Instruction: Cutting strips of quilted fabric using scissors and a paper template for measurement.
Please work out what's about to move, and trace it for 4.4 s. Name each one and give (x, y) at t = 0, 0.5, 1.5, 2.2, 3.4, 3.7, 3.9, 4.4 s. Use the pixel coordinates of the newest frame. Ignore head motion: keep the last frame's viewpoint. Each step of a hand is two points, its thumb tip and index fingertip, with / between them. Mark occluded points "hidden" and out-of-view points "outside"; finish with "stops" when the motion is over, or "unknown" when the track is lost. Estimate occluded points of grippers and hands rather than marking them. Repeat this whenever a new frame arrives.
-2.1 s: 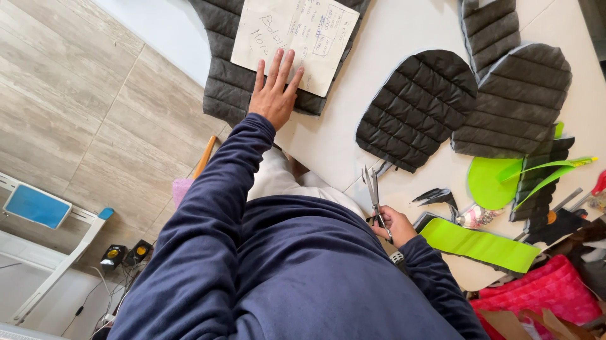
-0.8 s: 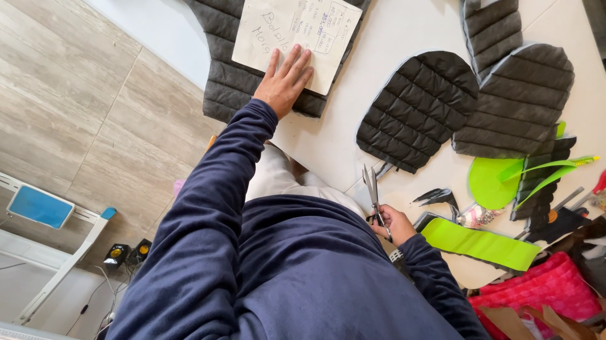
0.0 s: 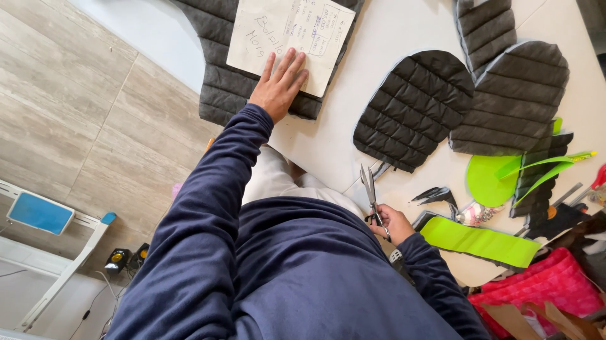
metal scissors: (372, 201) (372, 201) (409, 54) (378, 21) (379, 25) (380, 28) (382, 28) (360, 16)
left hand: (286, 84)/(307, 69) (268, 62)/(266, 20) (278, 60)/(266, 20) stops
right hand: (370, 226)/(370, 216) (369, 228)/(371, 216) (415, 76)/(418, 66) (388, 41)/(390, 31) (389, 43)/(393, 32) (393, 43)/(399, 36) (396, 43)/(400, 36) (373, 35)/(380, 25)

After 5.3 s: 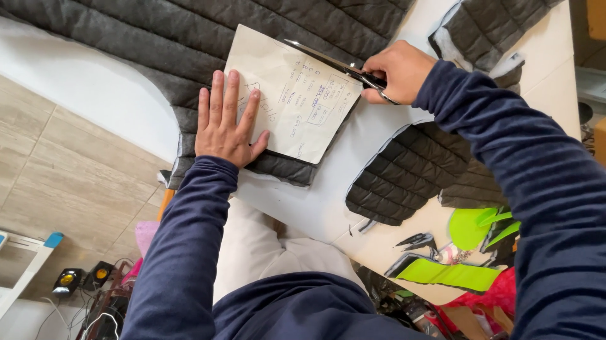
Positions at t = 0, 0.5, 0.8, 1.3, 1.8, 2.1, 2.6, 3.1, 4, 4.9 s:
metal scissors: (348, 71) (346, 68) (327, 58) (324, 55) (304, 47) (307, 47) (291, 41) (293, 40) (433, 148) (364, 201)
right hand: (364, 93)/(371, 80) (362, 91)/(378, 81) (344, 84)/(351, 67) (341, 79)/(348, 64) (322, 72)/(340, 60) (326, 68)/(336, 58) (310, 66)/(325, 52) (312, 64)/(325, 51) (419, 172)/(418, 166) (367, 222)/(369, 211)

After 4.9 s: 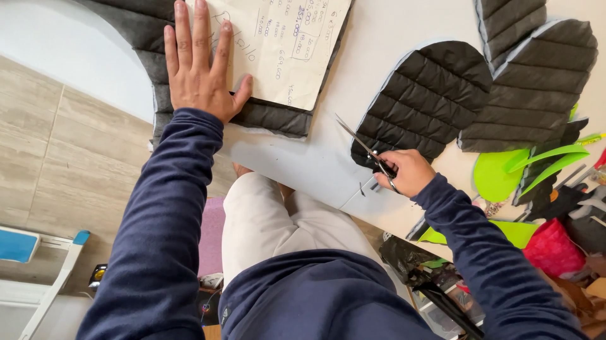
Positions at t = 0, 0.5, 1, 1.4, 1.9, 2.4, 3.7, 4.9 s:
metal scissors: (371, 154) (364, 149) (362, 146) (360, 145) (361, 144) (357, 144) (341, 129) (324, 120)
left hand: (249, 76)/(229, 21) (251, 73)/(228, 22) (251, 72)/(228, 21) (255, 71)/(229, 23) (253, 73)/(228, 24) (253, 73)/(228, 25) (254, 72)/(228, 25) (230, 60)/(229, 23)
right hand: (377, 176)/(378, 164) (375, 171)/(374, 153) (372, 168)/(372, 151) (371, 167)/(372, 151) (371, 166)/(371, 149) (367, 163)/(367, 148) (354, 147)/(367, 137) (341, 136)/(346, 127)

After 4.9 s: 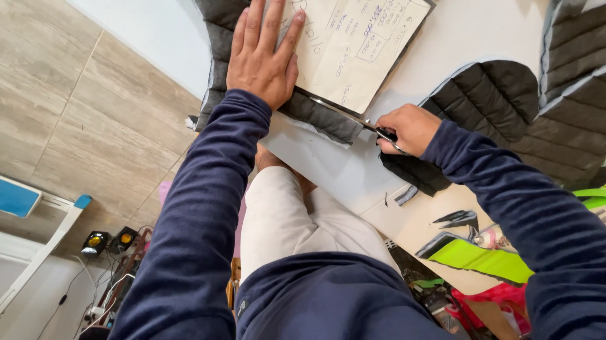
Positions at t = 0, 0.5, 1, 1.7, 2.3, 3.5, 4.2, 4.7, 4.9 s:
metal scissors: (365, 125) (360, 125) (354, 123) (335, 114) (322, 109) (322, 111) (364, 151) (363, 136) (362, 136)
dark quilted fabric strip: (308, 115) (308, 115) (308, 115) (308, 115) (308, 115) (308, 115) (308, 115) (257, 106) (254, 110)
left hand: (293, 50)/(304, 12) (267, 54)/(298, 13) (268, 53)/(297, 12) (267, 53)/(300, 13) (269, 52)/(300, 13) (268, 53)/(298, 13) (274, 47)/(256, 4) (290, 127)/(269, 131) (291, 131)/(273, 130)
right hand: (380, 143)/(386, 135) (375, 144)/(394, 137) (370, 142)/(384, 135) (354, 134)/(368, 127) (338, 133)/(353, 124) (338, 136)/(356, 128) (384, 176)/(389, 163) (381, 160)/(392, 153) (381, 159)/(390, 152)

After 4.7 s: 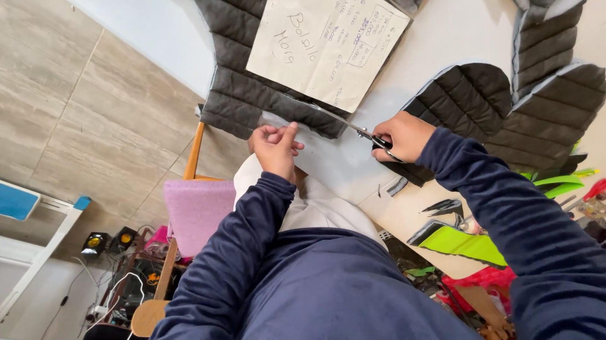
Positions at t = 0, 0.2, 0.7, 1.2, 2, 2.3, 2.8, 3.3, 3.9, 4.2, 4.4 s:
metal scissors: (360, 131) (360, 131) (357, 132) (329, 122) (316, 115) (319, 113) (303, 111) (308, 110) (292, 105) (273, 97) (271, 101)
dark quilted fabric strip: (270, 108) (268, 110) (274, 112) (272, 112) (268, 112) (267, 112) (265, 115) (265, 114) (265, 115) stops
left hand: (294, 125)/(275, 129) (295, 128)/(278, 128) (298, 136)/(288, 132) (299, 138)/(288, 136) (300, 136)/(290, 134) (301, 135)/(290, 133) (301, 137)/(291, 134) (302, 138)/(292, 135) stops
right hand: (377, 153)/(386, 146) (377, 152)/(385, 145) (374, 150)/(383, 142) (343, 142)/(352, 134) (330, 136)/(337, 128) (331, 135)/(339, 128) (315, 134)/(320, 124) (315, 132)/(323, 123) (302, 124)/(309, 116) (285, 122)/(294, 109) (286, 119)/(299, 111)

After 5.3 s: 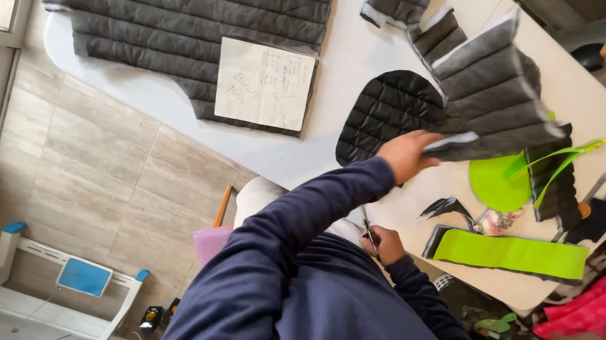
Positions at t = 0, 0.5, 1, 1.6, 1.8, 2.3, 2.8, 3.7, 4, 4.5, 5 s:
metal scissors: (368, 229) (336, 166) (306, 178) (301, 188) (310, 192) (304, 192) (302, 192) (308, 203) (308, 202) (308, 206) (308, 209)
paper template with handwriting: (265, 83) (265, 83) (267, 83) (268, 71) outside (191, 13) (191, 13) (231, 64) (266, 85) stops
dark quilted fabric strip: (488, 99) (429, 152) stops
left hand: (438, 162)/(441, 136) (236, 112)/(211, 86) (261, 125)/(269, 96) (264, 108)/(277, 95) (195, 23)/outside (221, 88)/(228, 65) (263, 136)/(262, 139) (192, 53)/(183, 36) (233, 74)/(226, 59) (236, 74)/(231, 63) (235, 74)/(232, 64)
right hand: (361, 239)/(364, 234) (323, 182)/(326, 178) (291, 190)/(294, 187) (287, 201)/(290, 197) (296, 199)/(297, 198) (290, 202)/(293, 197) (287, 204)/(289, 200) (296, 213)/(298, 212) (294, 212)/(296, 208) (295, 215)/(297, 213) (296, 217)/(298, 215)

